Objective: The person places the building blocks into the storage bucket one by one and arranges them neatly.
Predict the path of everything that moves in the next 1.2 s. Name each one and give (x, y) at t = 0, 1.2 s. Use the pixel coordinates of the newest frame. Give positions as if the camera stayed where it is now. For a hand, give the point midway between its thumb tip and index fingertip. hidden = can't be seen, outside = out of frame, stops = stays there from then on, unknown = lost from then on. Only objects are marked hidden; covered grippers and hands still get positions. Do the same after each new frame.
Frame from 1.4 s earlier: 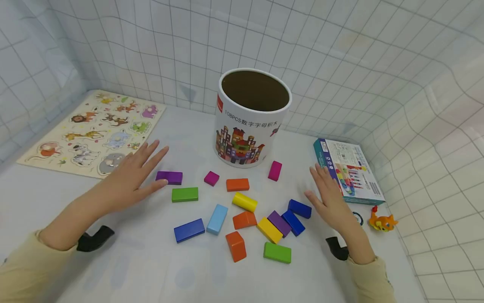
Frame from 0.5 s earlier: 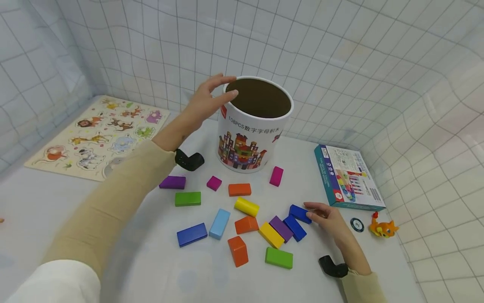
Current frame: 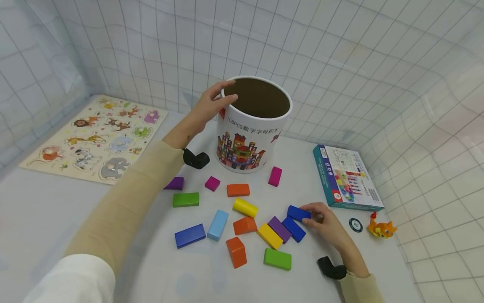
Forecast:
dark blue rectangular block: (299, 214) (241, 107)
right hand: (293, 214) (239, 104)

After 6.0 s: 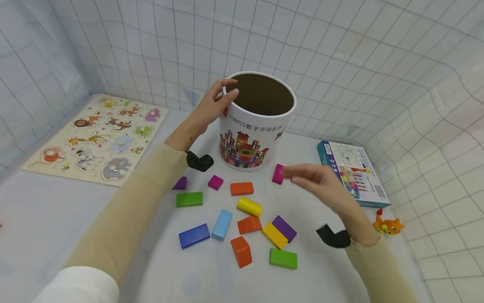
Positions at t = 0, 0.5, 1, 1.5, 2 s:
purple rectangular block: (284, 228) (284, 228) (285, 215) (277, 92) (257, 95)
right hand: (279, 174) (273, 229) (275, 213) (267, 96) (245, 95)

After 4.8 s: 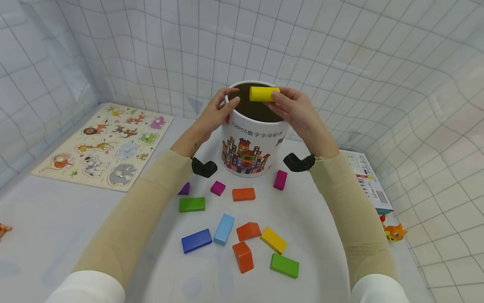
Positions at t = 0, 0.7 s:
yellow cylinder block: (264, 94) (247, 111)
right hand: (265, 90) (240, 108)

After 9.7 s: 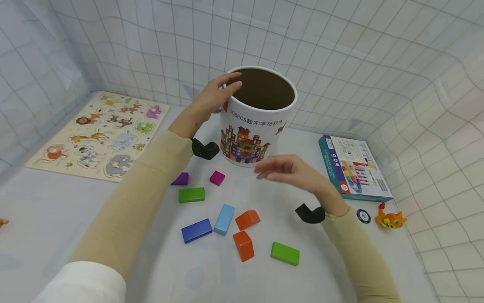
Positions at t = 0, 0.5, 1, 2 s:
orange triangular block: (247, 220) (248, 220) (268, 123) hidden
right hand: (254, 172) (238, 219) (259, 122) (248, 87)

